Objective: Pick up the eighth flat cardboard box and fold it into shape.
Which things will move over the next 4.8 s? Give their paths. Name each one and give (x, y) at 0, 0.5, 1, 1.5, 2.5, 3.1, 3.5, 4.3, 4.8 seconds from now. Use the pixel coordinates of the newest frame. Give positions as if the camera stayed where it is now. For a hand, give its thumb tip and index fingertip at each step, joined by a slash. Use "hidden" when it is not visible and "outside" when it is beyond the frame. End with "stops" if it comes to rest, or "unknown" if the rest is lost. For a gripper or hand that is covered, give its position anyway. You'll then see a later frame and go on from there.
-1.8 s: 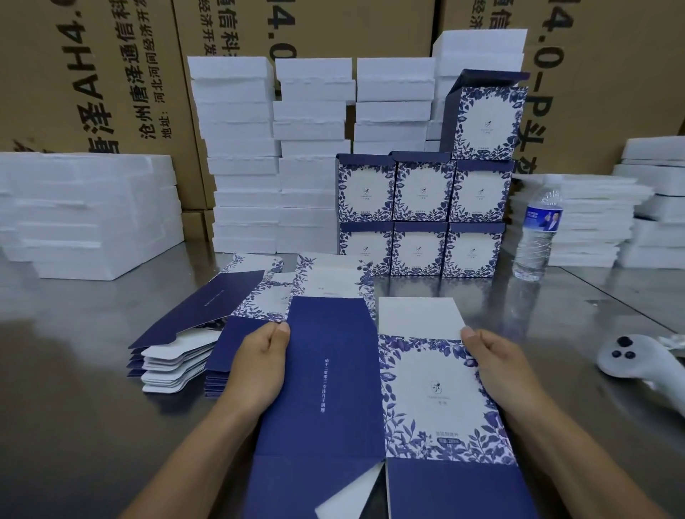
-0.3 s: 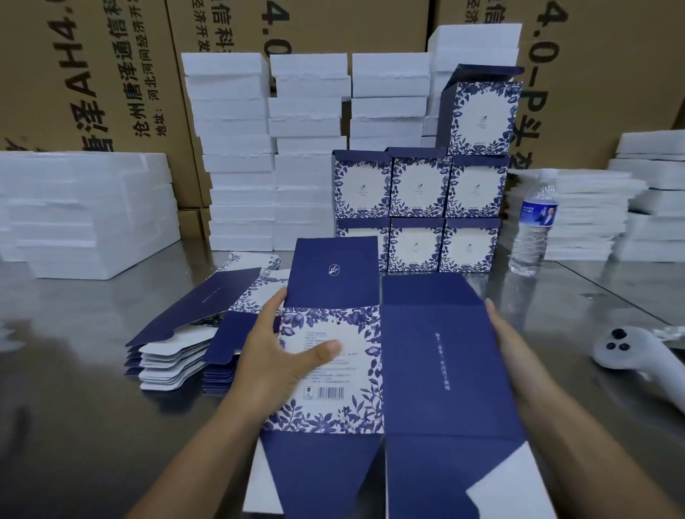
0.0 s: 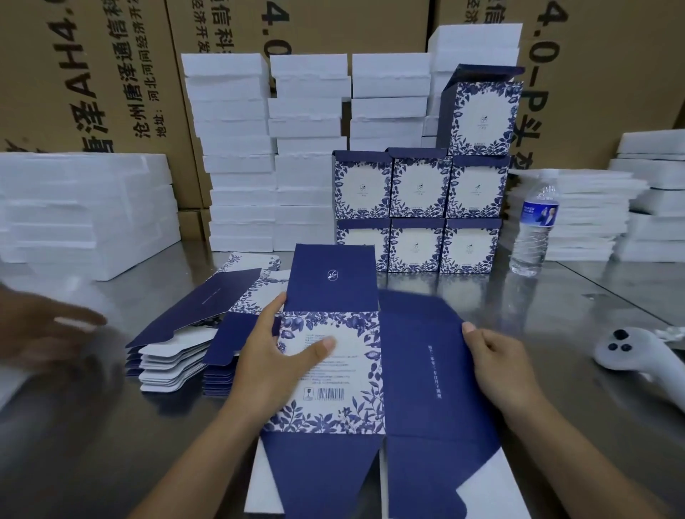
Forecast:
navy floral cardboard box: (382, 377) (381, 375) (374, 364) (375, 347) (373, 321) (376, 315) (388, 321) (372, 320) (369, 322)
left hand: (333, 341)/(294, 288) (279, 316)/(280, 344) (270, 311)/(277, 340) (274, 315)/(273, 347) (268, 315)/(272, 344) (291, 305)/(322, 320) (348, 381)/(344, 303) (362, 351)/(337, 307) (328, 328)/(336, 320)
right hand: (462, 321)/(474, 357) (465, 314)/(480, 347) (455, 321)/(470, 354) (464, 313)/(478, 351) (461, 314)/(452, 351) (455, 327)/(449, 331) (440, 347)/(414, 332) (445, 330)/(438, 374) (399, 350)/(416, 329)

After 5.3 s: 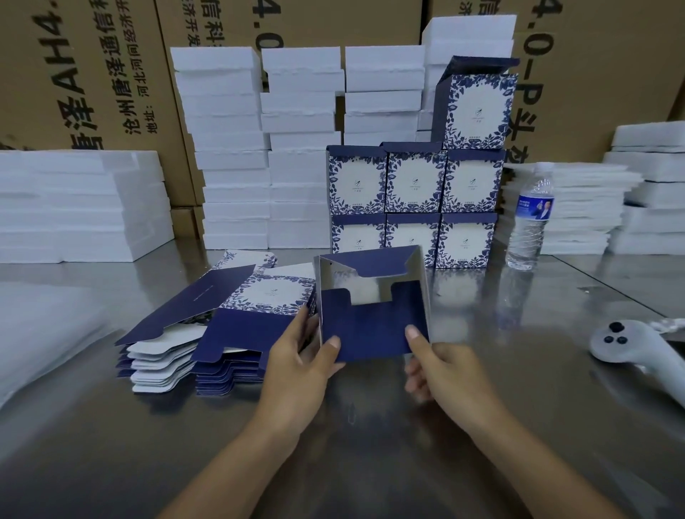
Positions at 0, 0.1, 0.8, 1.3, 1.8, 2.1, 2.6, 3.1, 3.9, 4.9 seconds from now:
navy floral cardboard box: (371, 305) (367, 302) (377, 305) (382, 311) (377, 311) (371, 311) (373, 312) (369, 310) (370, 310) (367, 333)
left hand: (334, 340)/(320, 307) (333, 339)/(326, 311) (345, 346)/(317, 306) (362, 355)/(342, 333) (368, 355)/(359, 343) (367, 365)/(362, 354) (375, 362)/(354, 342) (354, 341)/(337, 332) (330, 328)/(326, 359) (329, 310)/(320, 278)
right hand: (407, 325)/(407, 374) (410, 322)/(401, 363) (408, 330)/(399, 359) (391, 343)/(383, 376) (376, 349)/(377, 386) (371, 352)/(371, 392) (380, 347)/(387, 387) (400, 336)/(413, 374) (400, 329)/(424, 287) (405, 337)/(421, 348)

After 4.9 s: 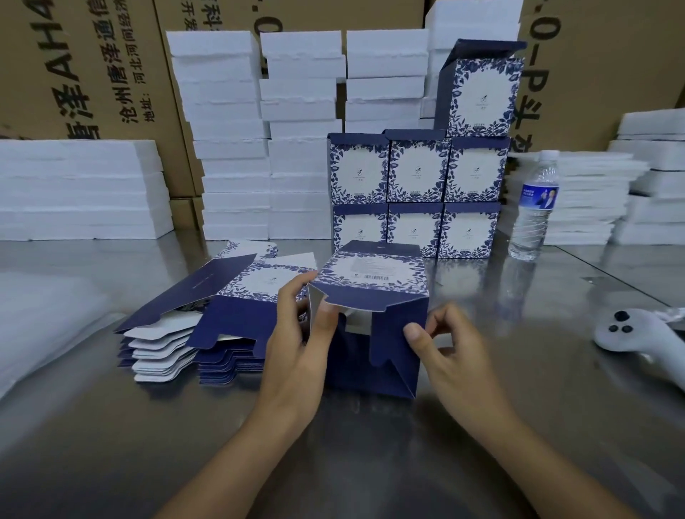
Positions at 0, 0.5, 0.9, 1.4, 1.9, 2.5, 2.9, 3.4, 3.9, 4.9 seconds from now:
navy floral cardboard box: (371, 321) (376, 318) (383, 316) (371, 311) (373, 311) (372, 311) (361, 307) (358, 305) (409, 314) (389, 324)
left hand: (333, 297)/(323, 266) (352, 309)/(333, 283) (370, 329)/(339, 287) (345, 317)/(326, 281) (352, 313)/(327, 278) (350, 312)/(326, 278) (328, 304)/(318, 278) (325, 304)/(313, 276) (375, 340)/(368, 277) (338, 318)/(336, 340)
right hand: (410, 325)/(425, 337) (426, 314)/(441, 342) (434, 312)/(447, 340) (413, 325)/(431, 349) (404, 339)/(418, 357) (402, 347)/(420, 367) (392, 368)/(423, 380) (381, 369)/(412, 345) (429, 312)/(432, 300) (425, 309)/(410, 306)

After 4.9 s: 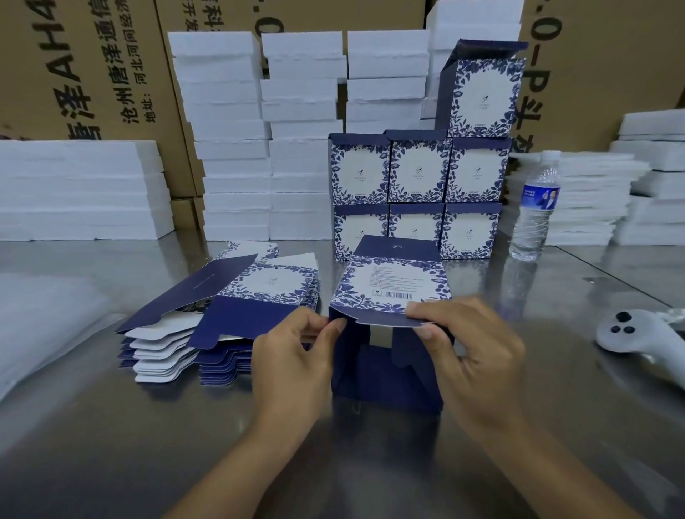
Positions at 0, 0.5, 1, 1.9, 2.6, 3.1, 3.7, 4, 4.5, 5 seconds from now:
left hand: (340, 319)/(338, 340) (345, 331)/(335, 350) (352, 346)/(340, 357) (348, 362)/(335, 371) (341, 367)/(340, 363) (327, 296)/(346, 277) (374, 322)/(365, 306) (366, 321)/(376, 309) (369, 323)/(370, 319) (367, 320)/(367, 317)
right hand: (427, 309)/(412, 306) (432, 303)/(416, 302) (436, 303)/(418, 298) (434, 302)/(417, 298) (439, 301)/(419, 297) (443, 307)/(410, 309) (398, 318)/(399, 304) (396, 318)/(394, 311) (395, 319)/(392, 316) (403, 313)/(400, 311)

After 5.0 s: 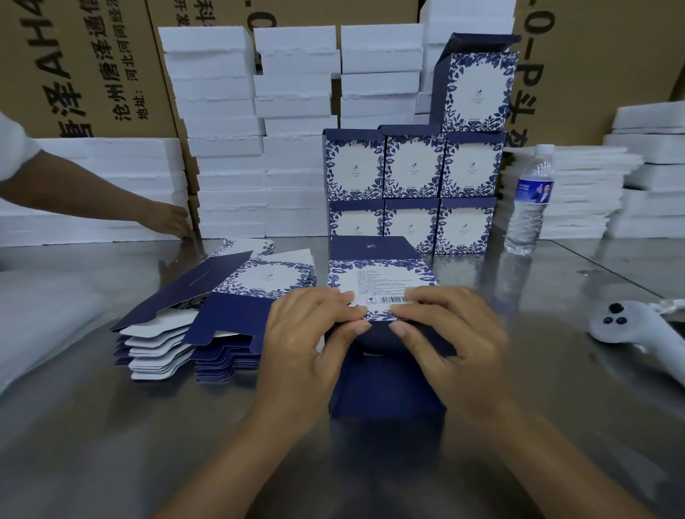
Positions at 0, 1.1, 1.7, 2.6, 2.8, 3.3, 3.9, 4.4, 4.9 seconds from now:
navy floral cardboard box: (384, 326) (380, 320) (378, 316) (377, 315) (378, 314) (380, 311) (388, 287) (389, 301) (380, 313)
left hand: (361, 314)/(362, 311) (341, 311)/(352, 297) (326, 302)/(346, 294) (325, 298)/(343, 297) (327, 296)/(343, 296) (334, 301)/(335, 272) (327, 314)/(339, 285) (363, 326)/(338, 280) (330, 308)/(347, 287)
right hand: (397, 307)/(395, 304) (409, 302)/(407, 299) (411, 307)/(407, 294) (417, 298)/(428, 310) (424, 294)/(428, 310) (427, 283)/(425, 271) (448, 283)/(449, 269) (392, 328)/(451, 259) (416, 304)/(435, 244)

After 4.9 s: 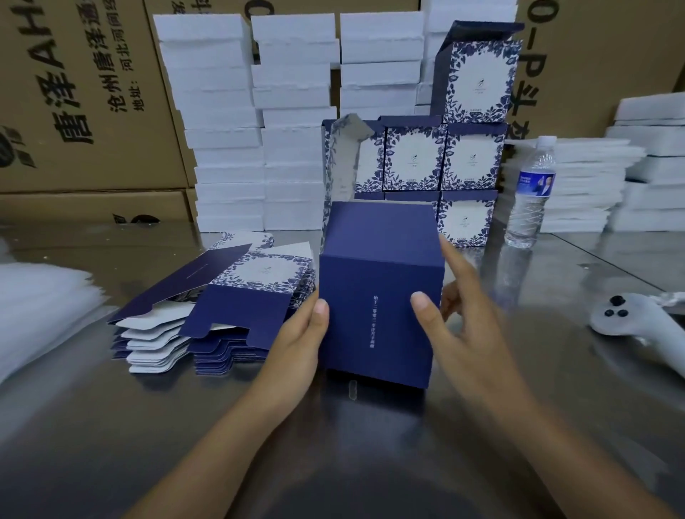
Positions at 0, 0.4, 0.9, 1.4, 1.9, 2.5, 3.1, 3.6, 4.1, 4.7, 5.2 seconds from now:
navy floral cardboard box: (380, 305) (388, 303) (379, 278) (400, 287) (400, 285) (363, 300) (387, 325) (391, 328) (392, 324) (388, 323) (379, 323)
left hand: (330, 300)/(347, 279) (354, 295)/(312, 244) (388, 321)/(287, 218) (418, 369)/(319, 228) (425, 369)/(328, 223) (373, 311)/(315, 223) (351, 299)/(363, 296) (373, 308)/(375, 320) (346, 296)/(353, 307) (324, 293)/(330, 299) (304, 289)/(317, 294)
right hand: (417, 295)/(437, 235) (384, 314)/(410, 312) (360, 334)/(375, 334) (364, 308)/(363, 290) (368, 317)/(369, 325) (404, 306)/(394, 315) (444, 293)/(418, 274) (395, 299)/(391, 310) (412, 296)/(414, 318) (439, 290)/(437, 320) (445, 290)/(434, 314)

